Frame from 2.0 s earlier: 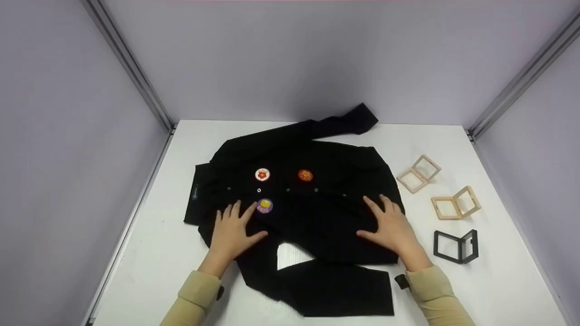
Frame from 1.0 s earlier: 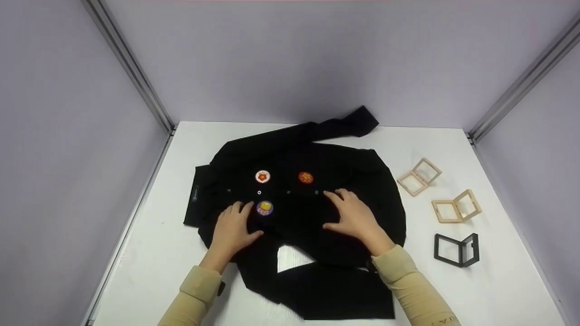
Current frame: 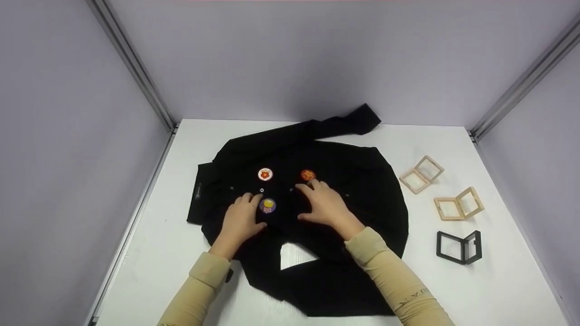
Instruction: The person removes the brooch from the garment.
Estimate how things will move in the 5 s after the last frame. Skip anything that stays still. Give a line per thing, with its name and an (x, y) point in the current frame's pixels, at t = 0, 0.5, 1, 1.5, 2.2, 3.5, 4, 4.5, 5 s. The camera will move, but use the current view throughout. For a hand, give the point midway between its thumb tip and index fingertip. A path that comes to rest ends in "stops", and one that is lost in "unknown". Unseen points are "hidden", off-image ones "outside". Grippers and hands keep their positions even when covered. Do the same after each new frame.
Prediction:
right hand: (296, 201) (283, 200) (276, 200) (275, 203) stops

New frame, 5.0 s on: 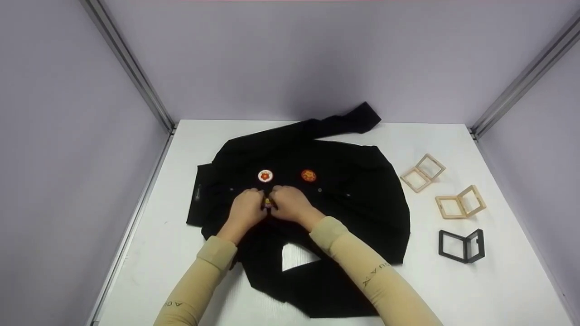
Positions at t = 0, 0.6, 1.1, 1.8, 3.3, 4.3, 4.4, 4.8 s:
round purple and yellow brooch: (267, 204) (268, 203) (267, 203) (266, 204) (267, 197) (276, 194) stops
left hand: (260, 206) (260, 204) (259, 203) (259, 203) (262, 197) (271, 196) stops
right hand: (274, 206) (272, 203) (272, 202) (270, 203) (271, 195) (277, 194) stops

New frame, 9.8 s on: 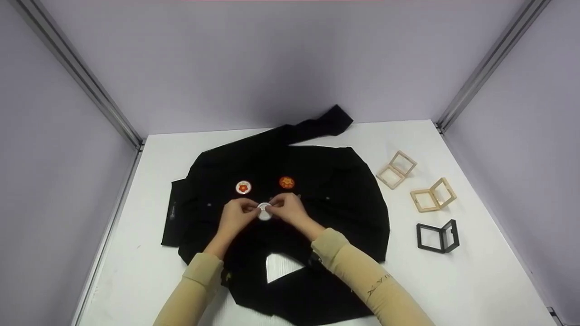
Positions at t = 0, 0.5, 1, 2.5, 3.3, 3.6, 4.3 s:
round purple and yellow brooch: (264, 211) (263, 211) (264, 211) (264, 204) (262, 203) (263, 201) (271, 201)
right hand: (266, 207) (266, 208) (265, 208) (264, 203) (263, 204) (268, 200) (275, 197)

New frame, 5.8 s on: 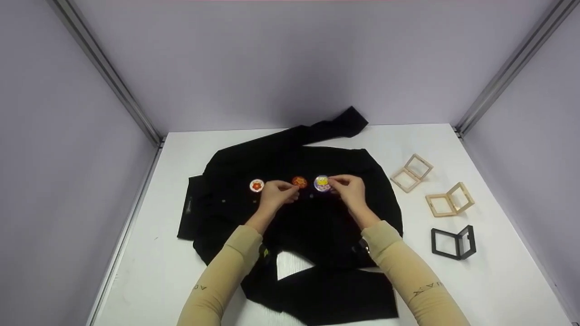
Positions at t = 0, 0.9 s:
round purple and yellow brooch: (323, 183) (352, 183)
right hand: (327, 180) (357, 180)

